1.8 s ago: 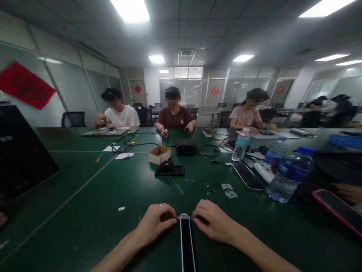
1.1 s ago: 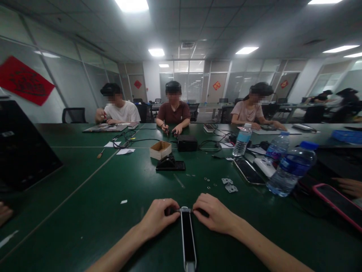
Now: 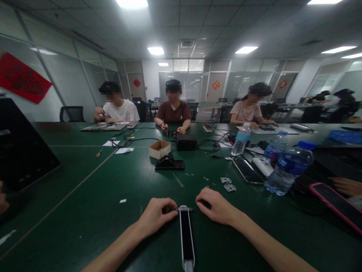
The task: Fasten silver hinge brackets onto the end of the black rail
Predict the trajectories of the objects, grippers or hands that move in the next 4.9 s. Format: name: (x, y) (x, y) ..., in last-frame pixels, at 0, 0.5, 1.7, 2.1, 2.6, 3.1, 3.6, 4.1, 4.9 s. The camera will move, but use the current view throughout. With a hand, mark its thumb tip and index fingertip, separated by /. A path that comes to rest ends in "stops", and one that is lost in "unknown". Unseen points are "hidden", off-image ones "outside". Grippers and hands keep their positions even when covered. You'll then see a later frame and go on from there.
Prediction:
black rail with silver edges: (187, 236) (186, 237) (185, 225) (186, 227) (186, 231) (185, 231) (186, 233) stops
right hand: (199, 203)/(196, 205) (200, 204)/(196, 205) (209, 187)/(207, 187) (209, 186)/(207, 187) (209, 193)/(210, 194) (210, 193)/(208, 190) (211, 190)/(206, 186) (188, 205)/(184, 207) (195, 201)/(191, 198)

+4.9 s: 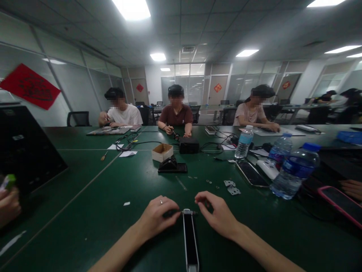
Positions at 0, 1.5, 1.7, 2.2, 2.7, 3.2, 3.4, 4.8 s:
right hand: (199, 204)/(195, 202) (200, 216)/(197, 216) stops

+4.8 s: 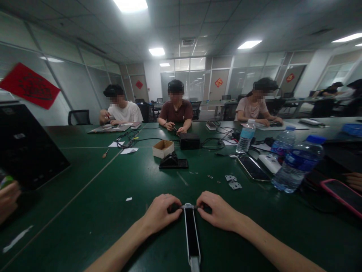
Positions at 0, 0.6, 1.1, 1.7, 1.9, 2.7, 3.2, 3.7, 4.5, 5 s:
right hand: (201, 210)/(198, 210) (201, 210)/(198, 210) (200, 209)/(199, 208) (201, 210)/(198, 211) (201, 210)/(198, 210) (200, 210)/(198, 210) (200, 210)/(198, 210) (200, 210)/(198, 210) (216, 184)/(215, 184) (232, 177)/(229, 178)

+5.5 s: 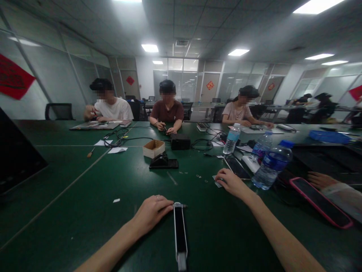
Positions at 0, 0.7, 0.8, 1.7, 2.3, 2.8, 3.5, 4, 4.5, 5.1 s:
silver hinge bracket: (218, 183) (186, 205) (175, 213) (165, 211) (166, 211) (165, 207) stops
silver hinge bracket: (215, 178) (215, 178) (215, 178) (215, 178) (215, 178) (215, 178) (216, 177) (216, 175) (193, 202) (190, 205)
left hand: (172, 206)/(175, 205) (177, 218)/(177, 219) (172, 209)/(173, 212) (168, 202)/(168, 207) (168, 202)/(169, 206) (168, 209)/(170, 209) stops
right hand: (218, 180)/(215, 181) (181, 216)/(176, 217) (182, 216)/(177, 213) (188, 208)/(186, 208) (188, 207)/(187, 208) (189, 208)/(188, 208) (219, 180)/(216, 177) (218, 178)/(217, 179) (191, 203)/(186, 198) (186, 210)/(184, 205)

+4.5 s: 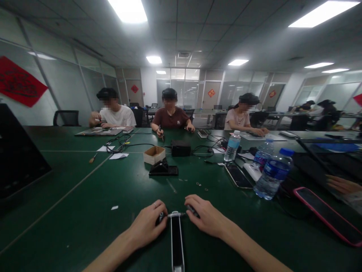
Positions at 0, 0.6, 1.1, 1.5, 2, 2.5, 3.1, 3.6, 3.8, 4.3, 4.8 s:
right hand: (189, 212)/(185, 207) (184, 219)/(182, 214) (183, 220)/(181, 213) (182, 221)/(181, 214) (181, 221)/(180, 214) (184, 219)/(180, 215) (192, 203)/(189, 200) (206, 189)/(205, 190) (206, 190)/(204, 192) (188, 208)/(187, 209) (189, 208)/(187, 212)

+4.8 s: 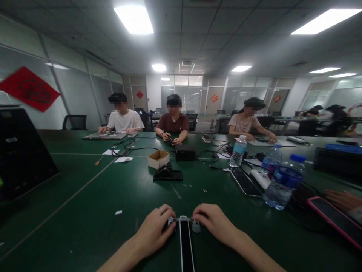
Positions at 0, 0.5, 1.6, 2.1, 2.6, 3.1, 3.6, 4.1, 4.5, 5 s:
left hand: (173, 224)/(177, 223) (174, 224)/(177, 222) (172, 222)/(176, 221) (177, 226)/(183, 224) (178, 229)/(182, 228) (171, 224)/(173, 223) (174, 223)/(177, 221) (173, 223)/(176, 218) (172, 221)/(175, 222) (172, 219)/(174, 222)
right hand: (195, 216)/(193, 221) (196, 222)/(192, 222) (205, 199)/(199, 198) (187, 226)/(184, 225) (184, 226)/(186, 224) (198, 222)/(195, 222) (196, 222)/(194, 221) (209, 199)/(205, 199) (208, 211)/(205, 209) (202, 219)/(197, 218)

